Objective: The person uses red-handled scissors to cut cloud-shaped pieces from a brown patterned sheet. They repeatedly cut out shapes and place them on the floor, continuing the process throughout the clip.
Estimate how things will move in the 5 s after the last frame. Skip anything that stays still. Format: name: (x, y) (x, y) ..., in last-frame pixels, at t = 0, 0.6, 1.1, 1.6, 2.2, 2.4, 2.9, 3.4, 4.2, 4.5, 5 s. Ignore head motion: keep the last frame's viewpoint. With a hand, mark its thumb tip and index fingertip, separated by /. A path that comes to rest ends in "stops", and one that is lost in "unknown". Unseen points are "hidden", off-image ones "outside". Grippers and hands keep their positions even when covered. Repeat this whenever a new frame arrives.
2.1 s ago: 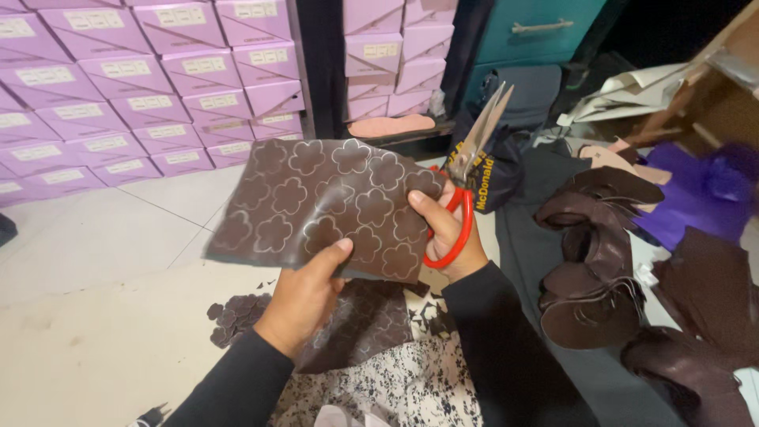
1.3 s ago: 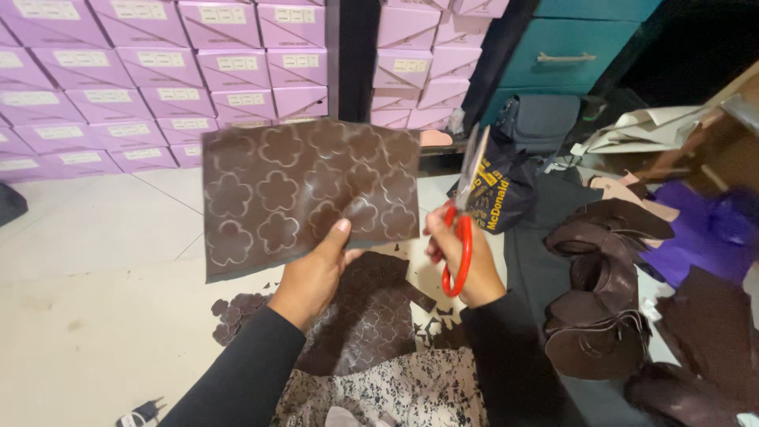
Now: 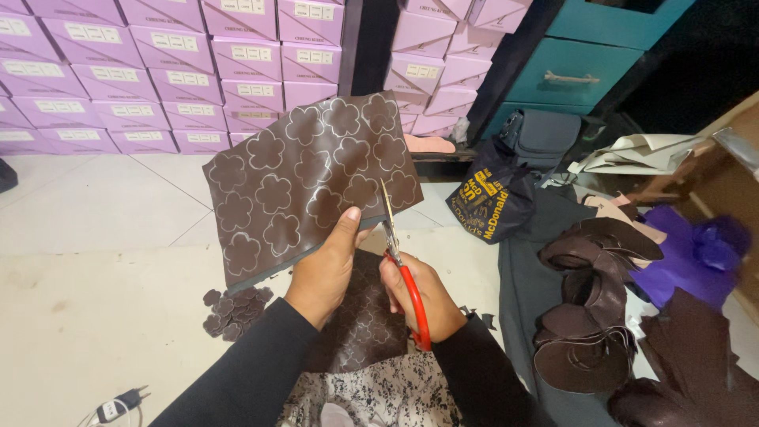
brown sheet with traced cloud shapes: (312, 184) (310, 183) (311, 186) (305, 187) (301, 189) (296, 181) (299, 184) (291, 181) (296, 185) (298, 185) (316, 186)
left hand: (351, 213)/(365, 208) (349, 215)/(360, 213) (350, 216)/(361, 217) (343, 211)/(366, 209) (332, 207)/(355, 203) (330, 204)/(353, 200) (328, 204)/(355, 202) (317, 200)/(346, 195) (318, 200)/(350, 193) (316, 200)/(347, 195) (347, 211)/(372, 212)
right hand: (386, 261)/(383, 284) (394, 264)/(383, 289) (392, 268)/(380, 285) (384, 264)/(386, 288) (370, 279)/(382, 279) (377, 267)/(380, 258) (386, 263)/(370, 277) (379, 285)/(382, 278) (383, 269)/(378, 291) (380, 271)/(381, 295) (393, 259)/(383, 287)

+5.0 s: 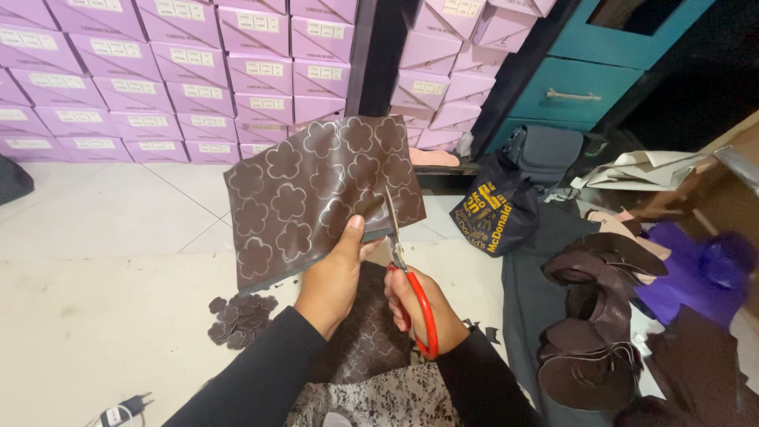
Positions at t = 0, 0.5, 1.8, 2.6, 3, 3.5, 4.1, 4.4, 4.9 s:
red-handled scissors: (402, 267) (398, 267) (407, 263) (413, 260) (414, 259) (433, 258) (411, 283) (410, 291) (407, 303)
brown sheet with traced cloud shapes: (324, 196) (321, 196) (335, 202) (344, 210) (344, 214) (379, 221) (360, 266) (355, 283) (354, 296)
left hand: (353, 221)/(378, 222) (348, 218)/(369, 211) (361, 229)/(382, 236) (373, 240)/(380, 267) (373, 248)/(375, 282) (370, 303)/(388, 323) (359, 246)/(355, 226) (360, 254)/(360, 241) (360, 261)/(364, 253)
right hand: (398, 269)/(387, 296) (388, 270)/(387, 301) (396, 262)/(394, 294) (406, 257)/(392, 285) (406, 256)/(396, 288) (425, 259)/(424, 287) (403, 290)/(411, 316) (401, 304)/(407, 323) (398, 318)/(412, 343)

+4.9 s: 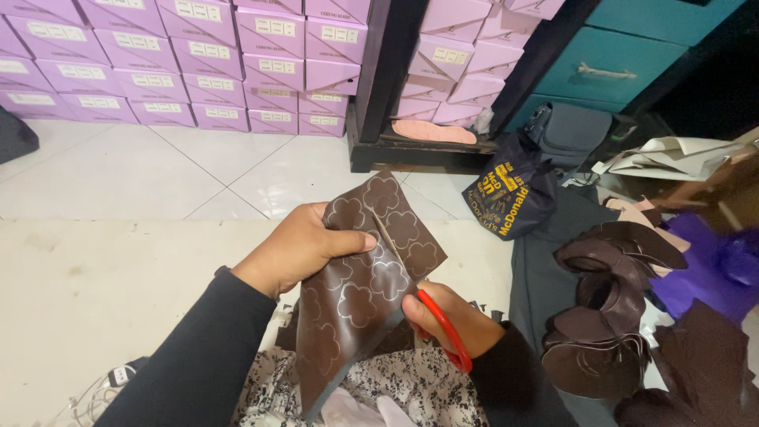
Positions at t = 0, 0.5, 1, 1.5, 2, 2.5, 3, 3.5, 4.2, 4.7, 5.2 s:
right hand: (405, 300)/(418, 325) (416, 305)/(418, 325) (407, 298)/(390, 295) (396, 288)/(383, 300) (399, 294)/(397, 311) (402, 294)/(413, 321) (405, 289)/(418, 320) (403, 291)/(414, 318) (408, 296)/(399, 309) (408, 294)/(405, 312) (407, 299)/(391, 306)

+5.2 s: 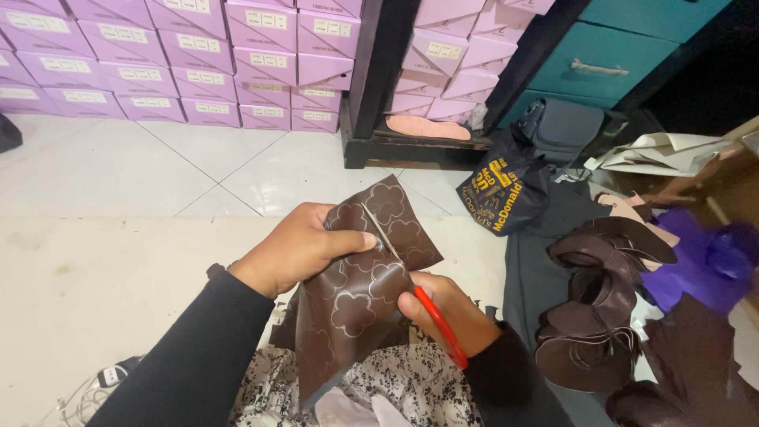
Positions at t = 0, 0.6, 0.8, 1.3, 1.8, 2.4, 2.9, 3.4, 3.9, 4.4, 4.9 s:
left hand: (368, 240)/(376, 237) (367, 237)/(375, 246) (368, 234)/(376, 244) (367, 228)/(377, 234) (373, 225)/(379, 234) (375, 226)/(383, 232) (373, 225)/(382, 231) (373, 222)/(382, 229) (367, 223)/(376, 233) (371, 220)/(378, 230) (371, 214)/(374, 232)
right hand: (403, 295)/(386, 303) (400, 293)/(382, 304) (398, 286)/(389, 302) (401, 288)/(395, 307) (407, 284)/(402, 306) (408, 281)/(401, 303) (413, 286)/(398, 307) (405, 278)/(402, 307) (398, 281)/(391, 298) (402, 301)/(395, 296) (399, 294)/(392, 295)

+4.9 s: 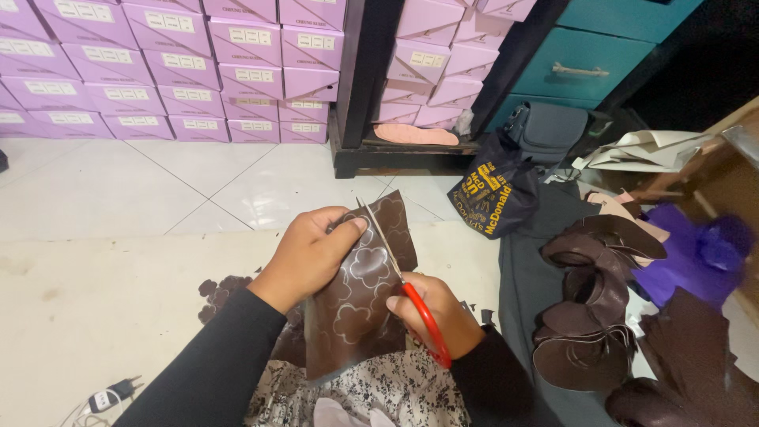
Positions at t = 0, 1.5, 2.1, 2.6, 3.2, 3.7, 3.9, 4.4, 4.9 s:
red-handled scissors: (402, 280) (400, 278) (402, 281) (400, 282) (416, 255) (469, 196) (468, 204) (466, 215) (414, 236)
brown sheet with traced cloud shapes: (359, 287) (360, 289) (354, 296) (356, 302) (356, 298) (387, 191) (365, 205) (374, 202) (297, 154)
left hand: (361, 224)/(364, 241) (366, 223)/(368, 241) (368, 232)/(373, 244) (368, 233)/(372, 247) (373, 233)/(376, 239) (395, 308)/(393, 279) (360, 253)/(373, 240) (376, 246)/(385, 242) (322, 195)/(342, 198)
right hand: (392, 302)/(385, 303) (389, 281)/(383, 305) (387, 282)/(392, 310) (392, 286)/(385, 312) (392, 285)/(380, 275) (429, 197)/(418, 174) (424, 213)/(415, 184) (423, 216)/(433, 199) (398, 242)/(389, 260)

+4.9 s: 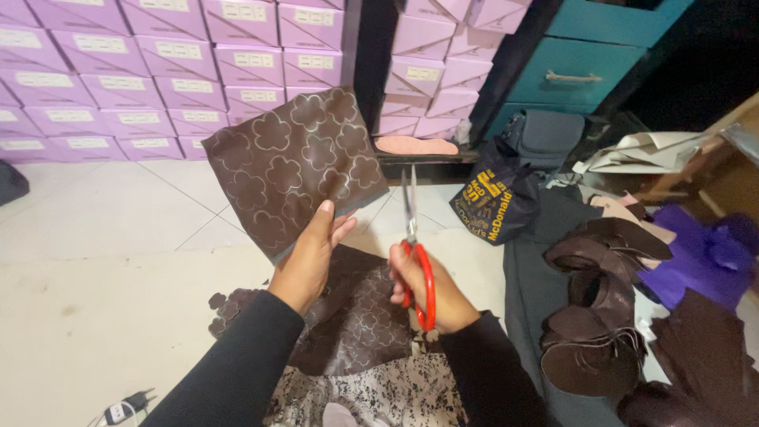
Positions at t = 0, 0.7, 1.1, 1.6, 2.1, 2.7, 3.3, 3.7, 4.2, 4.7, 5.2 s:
red-handled scissors: (414, 243) (394, 254) (391, 261) (391, 261) (385, 262) (391, 260) (394, 259) (397, 259) (396, 257) (399, 254) (402, 253)
brown sheet with traced cloud shapes: (299, 168) (318, 165) (303, 169) (303, 174) (294, 177) (306, 179) (317, 181) (327, 184) (326, 184) (331, 189) (342, 192)
left hand: (324, 206)/(344, 208) (341, 208)/(347, 203) (344, 210)/(358, 211) (346, 210)/(360, 212) (340, 210)/(352, 208) (347, 216)/(364, 227) (354, 222)/(368, 223) (360, 227)/(372, 224) (363, 226)/(377, 230) (364, 229)/(379, 243) (375, 235)/(391, 252)
right hand: (398, 250)/(390, 267) (385, 259)/(390, 285) (381, 267)/(388, 291) (382, 266)/(388, 290) (375, 269)/(378, 292) (382, 264)/(386, 292) (383, 261)/(387, 291) (386, 260)/(382, 286) (386, 257)/(387, 290) (387, 256)/(393, 290) (392, 253)/(393, 288)

